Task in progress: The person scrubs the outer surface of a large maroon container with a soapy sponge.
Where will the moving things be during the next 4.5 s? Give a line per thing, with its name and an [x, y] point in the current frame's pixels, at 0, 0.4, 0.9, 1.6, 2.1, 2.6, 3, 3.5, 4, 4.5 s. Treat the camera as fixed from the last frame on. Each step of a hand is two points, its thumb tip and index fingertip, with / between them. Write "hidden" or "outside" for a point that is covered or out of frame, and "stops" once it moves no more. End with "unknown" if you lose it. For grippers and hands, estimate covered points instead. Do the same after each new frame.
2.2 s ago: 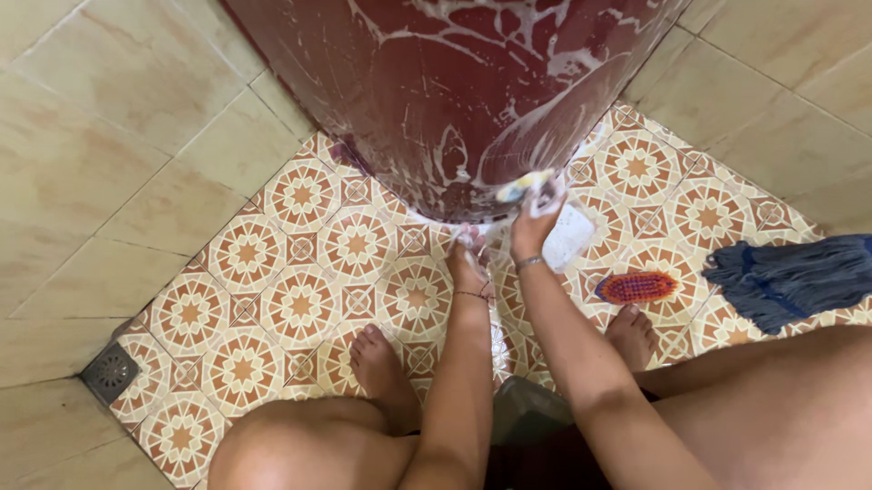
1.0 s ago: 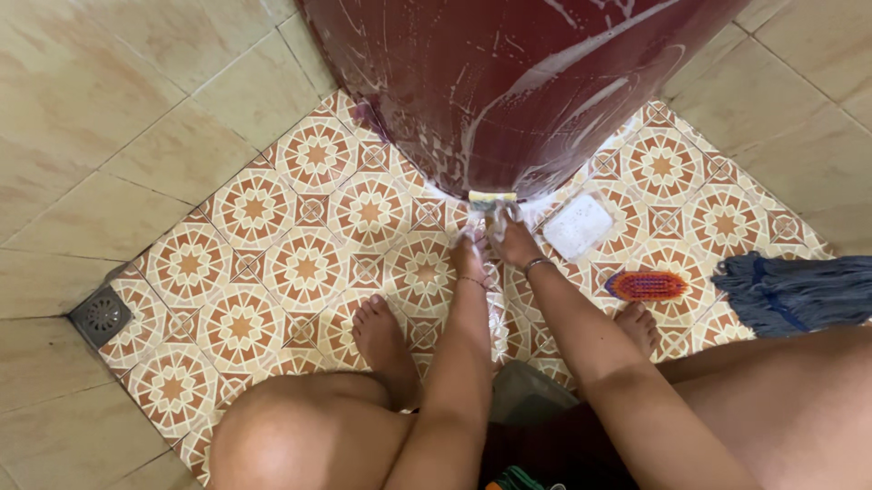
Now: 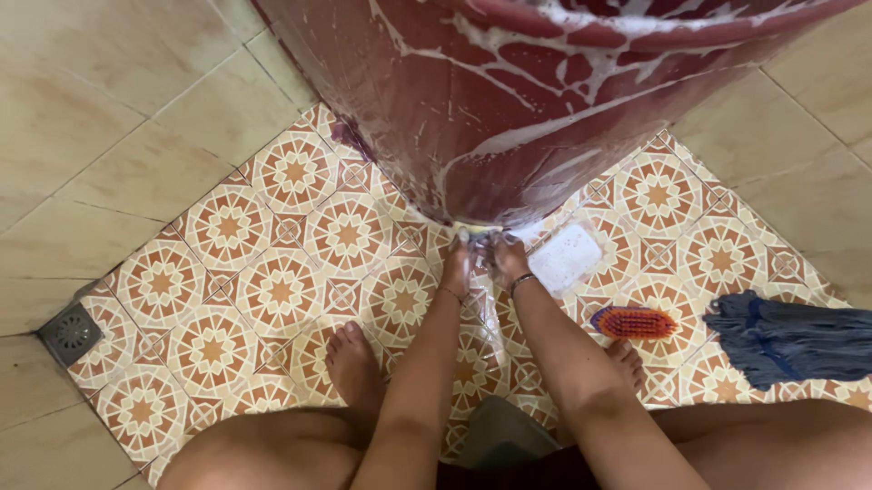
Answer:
yellow and green soapy sponge: [478, 233] [487, 214] [525, 122] [481, 115] [439, 213] [443, 210] [423, 203] [417, 172] [494, 48] [402, 73]
left hand: [466, 219]/[482, 220] [472, 223]/[477, 215] [497, 168]/[494, 136] [457, 173]/[447, 152] [432, 225]/[428, 219] [426, 193]/[438, 205] [414, 183]/[403, 186] [412, 169]/[397, 161] [544, 110]/[540, 46] [466, 106]/[398, 56]
right hand: [492, 227]/[484, 232] [506, 216]/[502, 216] [560, 128]/[552, 137] [525, 140]/[514, 149] [463, 221]/[462, 223] [468, 249]/[464, 238] [484, 260]/[479, 250] [481, 259]/[476, 247] [491, 251]/[485, 238] [499, 239]/[495, 227]

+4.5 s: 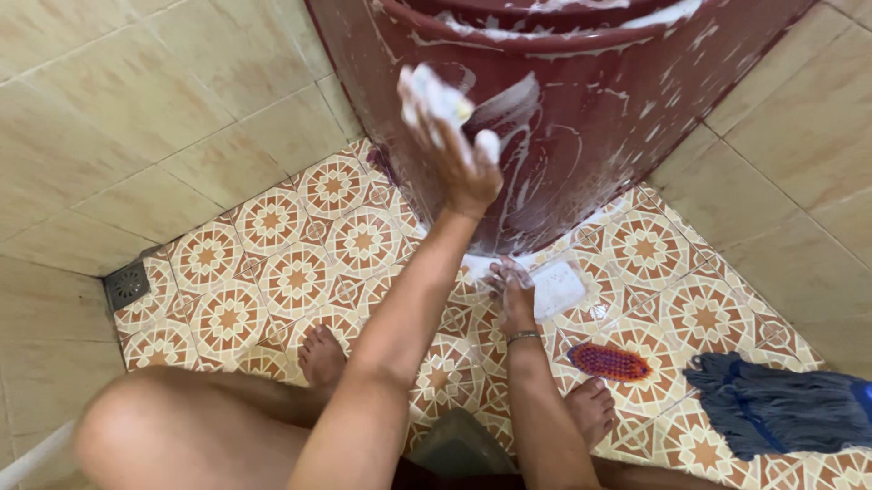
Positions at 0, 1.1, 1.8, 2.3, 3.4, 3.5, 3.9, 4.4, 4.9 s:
yellow and green soapy sponge: [440, 98] [460, 152] [518, 54] [395, 61] [459, 46] [508, 63] [530, 122] [576, 139] [519, 91]
left hand: [483, 130]/[439, 86] [474, 169]/[462, 134] [546, 86]/[551, 70] [424, 70]/[385, 47] [487, 59]/[471, 22] [524, 89]/[523, 46] [504, 134]/[524, 115] [427, 118]/[438, 98] [419, 115]/[427, 100]
right hand: [504, 267]/[503, 257] [515, 259]/[515, 247] [517, 260]/[516, 248] [517, 260]/[515, 249] [511, 241]/[511, 227] [514, 231]/[513, 217] [526, 129]/[544, 95] [551, 149]/[615, 133] [513, 114]/[553, 81]

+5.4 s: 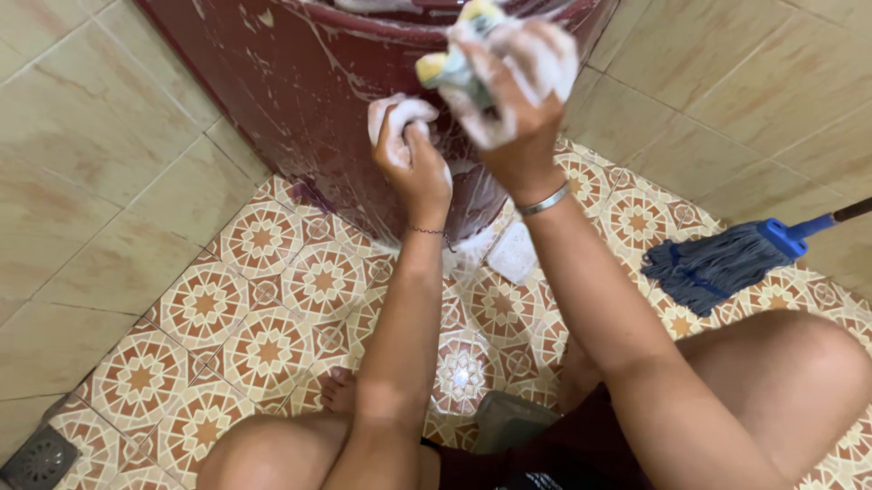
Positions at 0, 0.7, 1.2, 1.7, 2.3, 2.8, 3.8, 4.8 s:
yellow and green soapy sponge: [463, 54] [471, 114] [479, 91] [535, 62] [571, 66] [487, 149] [556, 105] [473, 84]
left hand: [419, 121]/[433, 115] [370, 133]/[362, 116] [366, 141]/[356, 125] [371, 142]/[362, 128] [389, 142]/[380, 126] [399, 144]/[395, 130] [406, 149]/[408, 134] [387, 148]/[384, 133]
right hand: [459, 76]/[488, 35] [462, 132]/[476, 100] [467, 125]/[465, 105] [520, 83]/[535, 67] [566, 84]/[581, 62] [486, 161]/[497, 141] [546, 109]/[567, 87] [474, 113]/[486, 82]

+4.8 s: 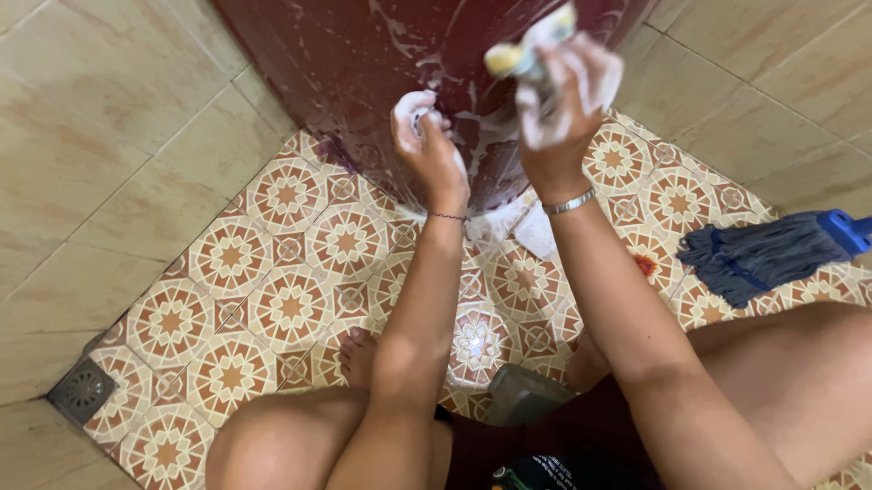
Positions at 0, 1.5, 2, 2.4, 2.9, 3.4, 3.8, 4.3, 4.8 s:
yellow and green soapy sponge: [531, 48] [491, 82] [517, 63] [566, 57] [555, 89] [553, 10] [481, 7] [669, 4] [663, 11]
left hand: [431, 112]/[430, 96] [409, 113]/[405, 98] [411, 114]/[409, 97] [409, 118]/[406, 102] [412, 116]/[408, 99] [418, 116]/[414, 99] [434, 106]/[434, 87] [603, 30]/outside outside
right hand: [528, 80]/[547, 47] [495, 110]/[493, 75] [515, 88]/[520, 57] [549, 81]/[574, 51] [548, 99]/[573, 72] [541, 32]/outside [470, 58]/[466, 39] outside [636, 32]/outside

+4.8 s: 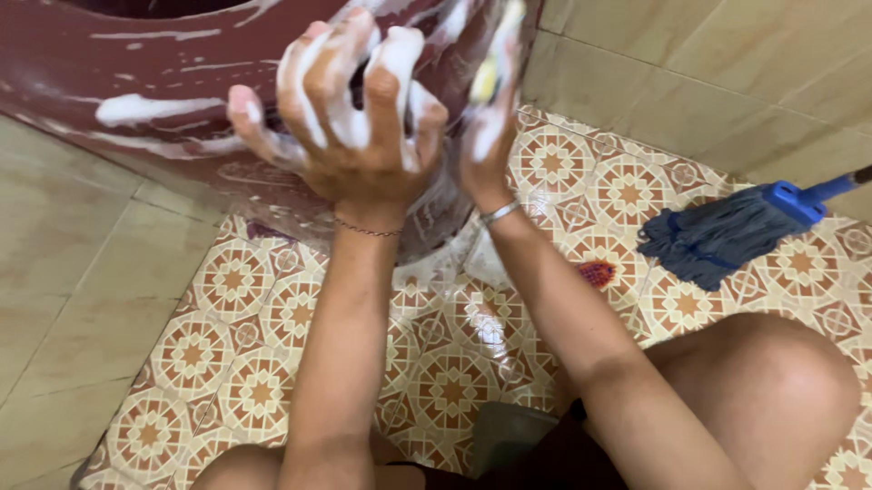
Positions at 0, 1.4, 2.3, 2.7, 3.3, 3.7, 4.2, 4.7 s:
yellow and green soapy sponge: [497, 61] [470, 190] [423, 265] [488, 256] [482, 248] [450, 244] [454, 182] [450, 245]
left hand: [408, 89]/[399, 49] [368, 202]/[372, 188] [354, 256]/[352, 250] [400, 284]/[401, 282] [401, 285]/[402, 277] [409, 280]/[409, 272] [395, 298]/[395, 289] [390, 299]/[390, 290]
right hand: [479, 87]/[506, 34] [467, 199]/[478, 182] [431, 270]/[428, 255] [493, 266]/[486, 244] [472, 251]/[483, 242] [443, 251]/[461, 234] [441, 224]/[464, 187] [436, 248]/[454, 235]

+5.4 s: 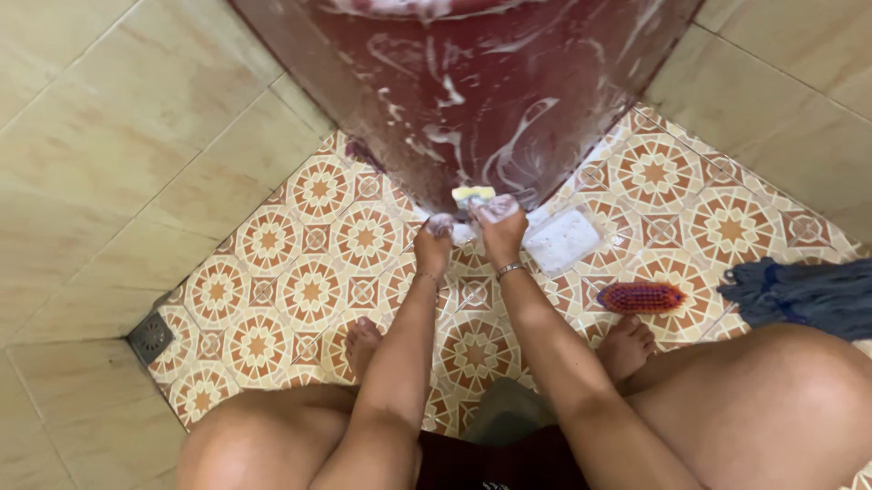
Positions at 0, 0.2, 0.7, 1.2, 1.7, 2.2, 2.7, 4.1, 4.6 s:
yellow and green soapy sponge: [474, 199] [468, 180] [421, 158] [445, 219] [448, 219] [458, 178] [430, 98] [332, 89] [473, 29]
left hand: [447, 226]/[448, 217] [441, 206]/[442, 194] [426, 174]/[411, 167] [434, 210]/[444, 205] [436, 206]/[444, 205] [430, 171]/[442, 173] [442, 157]/[407, 113] [371, 100]/[326, 96] [496, 65]/[486, 29]
right hand: [475, 206]/[487, 204] [472, 191]/[485, 190] [448, 197]/[448, 176] [474, 224]/[466, 223] [477, 225]/[471, 222] [487, 181]/[491, 185] [478, 124]/[489, 117] [492, 185]/[495, 171] [501, 184]/[503, 169]

